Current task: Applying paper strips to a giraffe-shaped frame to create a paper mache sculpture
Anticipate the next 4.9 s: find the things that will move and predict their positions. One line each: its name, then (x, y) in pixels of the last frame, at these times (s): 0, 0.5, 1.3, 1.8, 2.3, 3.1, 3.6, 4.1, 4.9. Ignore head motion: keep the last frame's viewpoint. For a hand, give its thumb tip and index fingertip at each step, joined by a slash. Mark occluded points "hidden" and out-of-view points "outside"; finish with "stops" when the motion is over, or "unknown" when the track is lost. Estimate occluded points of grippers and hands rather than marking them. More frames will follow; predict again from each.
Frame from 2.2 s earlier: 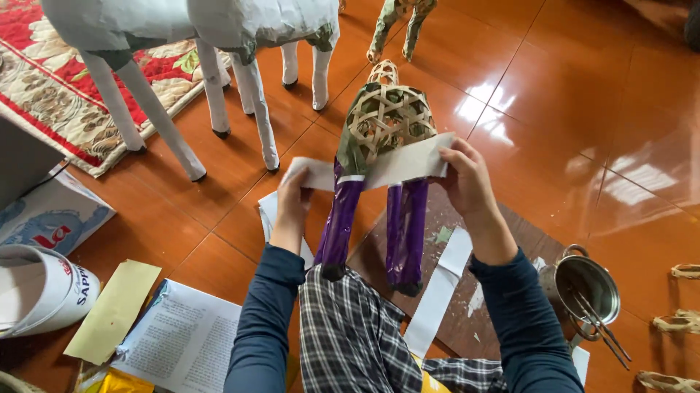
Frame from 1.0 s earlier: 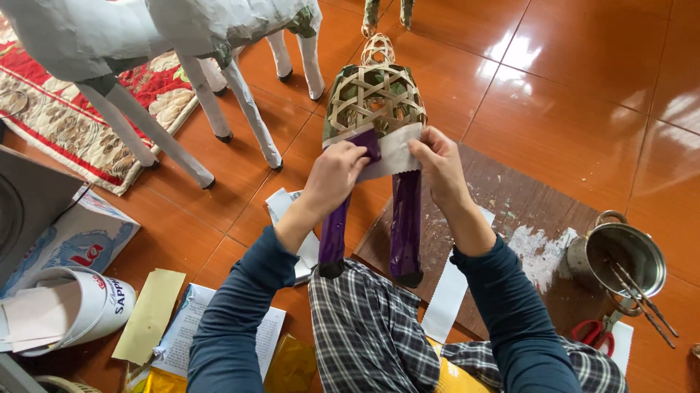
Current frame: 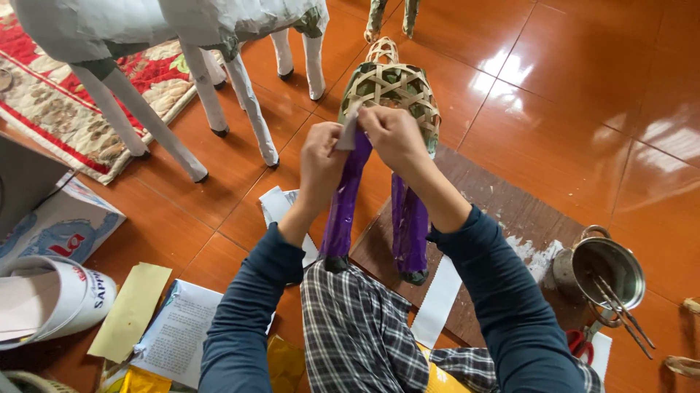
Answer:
woven bamboo animal frame with purple legs: (387, 131) (383, 136) (386, 139) (383, 135) (379, 111) stops
purple paper strip with white back: (352, 136) (345, 139) (351, 148) (341, 143) (345, 118) stops
purple paper strip with white back: (442, 290) (442, 290) (442, 290) (442, 290) (442, 290) (442, 290) (440, 265) (439, 263) (440, 254)
thin wooden glue stick: (625, 320) (625, 320) (625, 320) (625, 320) (625, 320) (625, 320) (576, 276) (528, 273) (465, 295)
left hand: (351, 141)/(347, 135) (329, 128)/(334, 128) (332, 126)/(337, 112) (352, 191)/(332, 163) (315, 209)/(320, 205) (431, 302)/(415, 278) (425, 287)/(414, 282) (419, 280)/(409, 287) (423, 289)/(416, 287)
right hand: (363, 115)/(360, 131) (370, 150)/(375, 116) (377, 151)/(383, 115) (340, 170)/(328, 150) (436, 188)/(444, 156) (546, 259)/(549, 257) (562, 309)/(567, 295) (527, 290)/(524, 285) (461, 332)/(459, 308)

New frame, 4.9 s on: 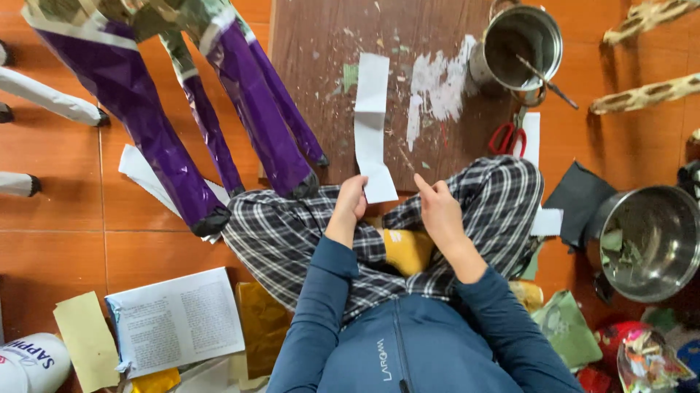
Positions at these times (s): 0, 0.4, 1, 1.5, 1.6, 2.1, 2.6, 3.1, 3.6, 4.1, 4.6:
woven bamboo animal frame with purple legs: (153, 27) (153, 27) (153, 27) (153, 27) (153, 27) (153, 27) (163, 68) (222, 138) (244, 118) (213, 143) (217, 124)
purple paper strip with white back: (87, 55) (87, 55) (87, 55) (87, 55) (87, 55) (87, 55) (118, 104) (181, 186) (199, 157) (161, 187) (177, 177)
purple paper strip with white back: (372, 129) (373, 124) (375, 123) (376, 122) (376, 124) (388, 139) (422, 143) (347, 157) (326, 147) (263, 201) (233, 189)
thin wooden glue stick: (410, 165) (409, 204) (391, 86) (423, 96) (470, 82) (535, 103) stops
left hand: (371, 175)/(366, 173) (362, 169)/(366, 166) (367, 165)/(368, 162) (367, 162)/(368, 159) (367, 163)/(367, 160) (378, 159)/(387, 163) (260, 170)/(297, 157) (294, 226)/(342, 210) (267, 155)/(251, 138) (250, 166)/(272, 156) (250, 173)/(283, 169)
right hand: (421, 198)/(410, 179) (437, 247)/(425, 227) (406, 119)/(400, 104) (425, 106)/(423, 90) (463, 99)/(463, 82) (412, 180)/(410, 174) (442, 138)/(444, 129) (355, 137)/(352, 121) (380, 120)/(374, 104) (283, 190)/(296, 192) (264, 164)/(270, 162)

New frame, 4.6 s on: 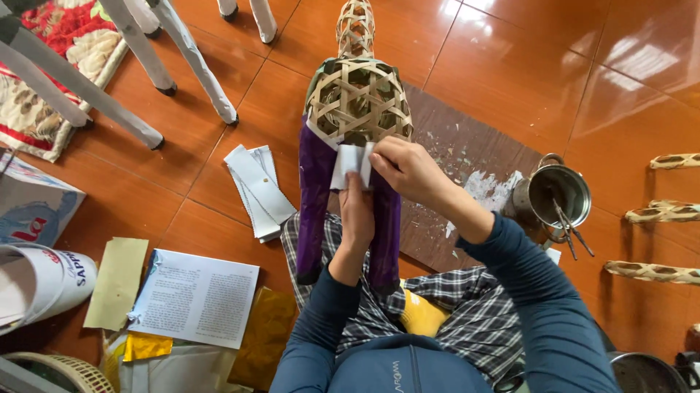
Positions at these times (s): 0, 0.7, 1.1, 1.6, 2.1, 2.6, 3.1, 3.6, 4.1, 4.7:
woven bamboo animal frame with purple legs: (354, 126) (354, 120) (338, 118) (336, 115) (339, 120) (324, 113) (357, 98) stops
purple paper strip with white back: (318, 144) (318, 141) (305, 141) (303, 136) (304, 140) (289, 138) (307, 117) stops
purple paper strip with white back: (359, 164) (356, 161) (390, 142) (381, 134) (376, 140) (358, 138) (386, 113) stops
white paper strip with serrated edge: (550, 347) (550, 347) (550, 347) (550, 347) (550, 347) (550, 347) (550, 347) (544, 345) (570, 366) (641, 379)
left hand: (353, 168)/(372, 178) (352, 162)/(376, 193) (389, 169)/(383, 128) (393, 162)/(399, 134) (394, 163)/(399, 139) (390, 163)/(380, 136) (441, 305)/(455, 289) (414, 277)/(421, 271) (300, 251)/(300, 245) (286, 246)/(290, 243)
right hand: (372, 163)/(374, 165) (369, 179)/(372, 165) (396, 168)/(398, 144) (394, 117)/(393, 120) (390, 115)/(388, 114) (395, 102)/(381, 107) (521, 284)/(534, 273) (557, 358)/(585, 358) (595, 390)/(603, 382) outside/(646, 391)

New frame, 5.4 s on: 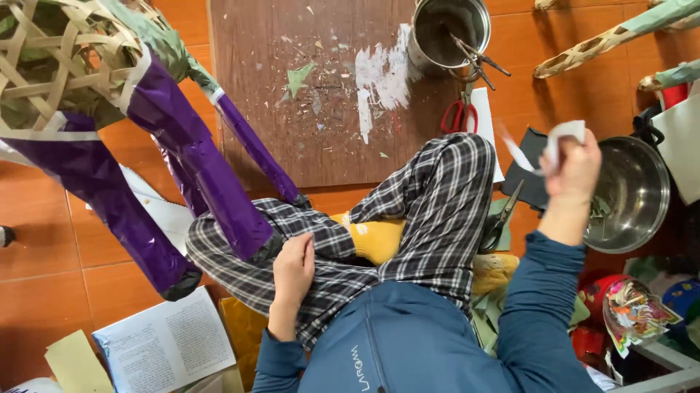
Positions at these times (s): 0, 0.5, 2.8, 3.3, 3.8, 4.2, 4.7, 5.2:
white paper strip with serrated edge: (552, 144) (497, 145) hidden (484, 120) stops
bunch of long purple-and-white paper strips: hidden hidden (111, 301) (357, 218) (368, 238) (372, 230) (335, 216) (253, 241)
left hand: (308, 245)/(309, 234) (301, 243)/(300, 233) (110, 295)/(92, 282) (345, 248)/(351, 225) (349, 210)/(344, 191) (373, 230)/(369, 200) (320, 215)/(334, 184) (199, 235)/(187, 190)
right hand: (559, 137)/(562, 126) (518, 127)/(505, 119) unknown

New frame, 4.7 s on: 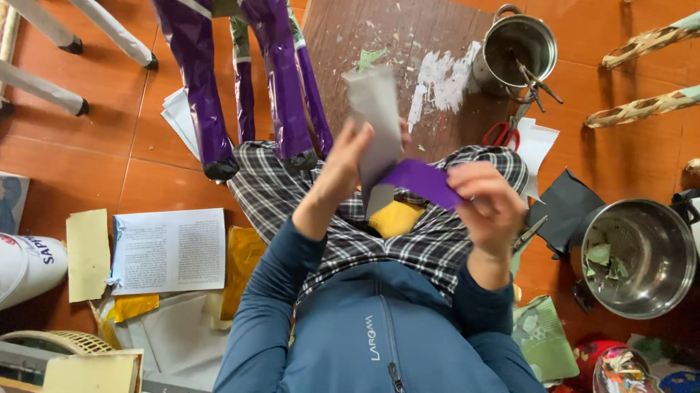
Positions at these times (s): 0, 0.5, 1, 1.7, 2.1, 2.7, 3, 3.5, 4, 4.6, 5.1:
bunch of long purple-and-white paper strips: (377, 142) (312, 114) (302, 128) (335, 131) (371, 135) (369, 148) (368, 139) (398, 158) (414, 169) stops
left hand: (368, 128)/(387, 114) (275, 91)/(281, 55) (236, 88)/(252, 65) (298, 93)/(321, 75) (361, 101)/(385, 101) (346, 92)/(380, 98) (327, 95)/(360, 80) (392, 132)/(415, 118) (403, 178)/(423, 133) (395, 156)/(413, 153) (388, 164)/(407, 163)
right hand: (443, 195)/(456, 191) (508, 257)/(512, 247) (537, 255)/(536, 248) (457, 209)/(446, 201) (399, 187)/(400, 148) (390, 194)/(388, 169) (413, 188)/(412, 160) (415, 175)/(408, 165) (440, 151)/(423, 144) (428, 164)/(424, 158) (424, 169)/(431, 167)

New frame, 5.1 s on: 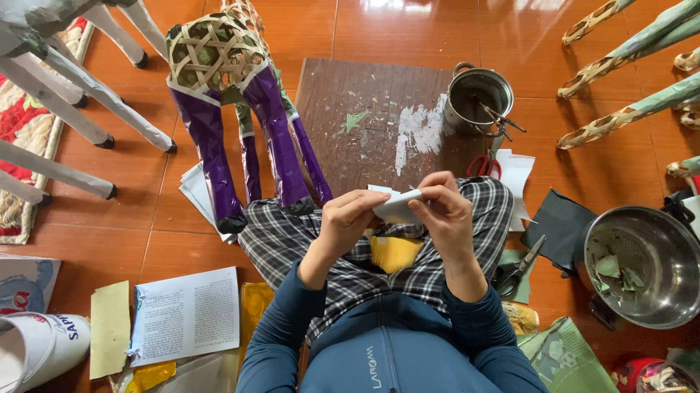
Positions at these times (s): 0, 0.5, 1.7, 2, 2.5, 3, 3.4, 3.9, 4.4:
bunch of long purple-and-white paper strips: (396, 205) (397, 203) (426, 142) (394, 213) (394, 216) (394, 187) (415, 176) (412, 181) (421, 176)
left hand: (373, 201)/(388, 197) (389, 195)/(388, 186) (394, 166)/(401, 160) (376, 167)/(401, 174) (367, 189)/(391, 176) (392, 174)/(389, 155) (404, 214)/(407, 209) (399, 223)/(406, 210) (402, 230)/(409, 225)
right hand: (406, 202)/(413, 199) (403, 187)/(407, 191) (460, 151)/(449, 131) (465, 170)/(440, 164) (402, 192)/(403, 193) (399, 165)/(402, 165) (447, 126)/(447, 125) (445, 128)/(442, 125) (453, 130)/(455, 123)

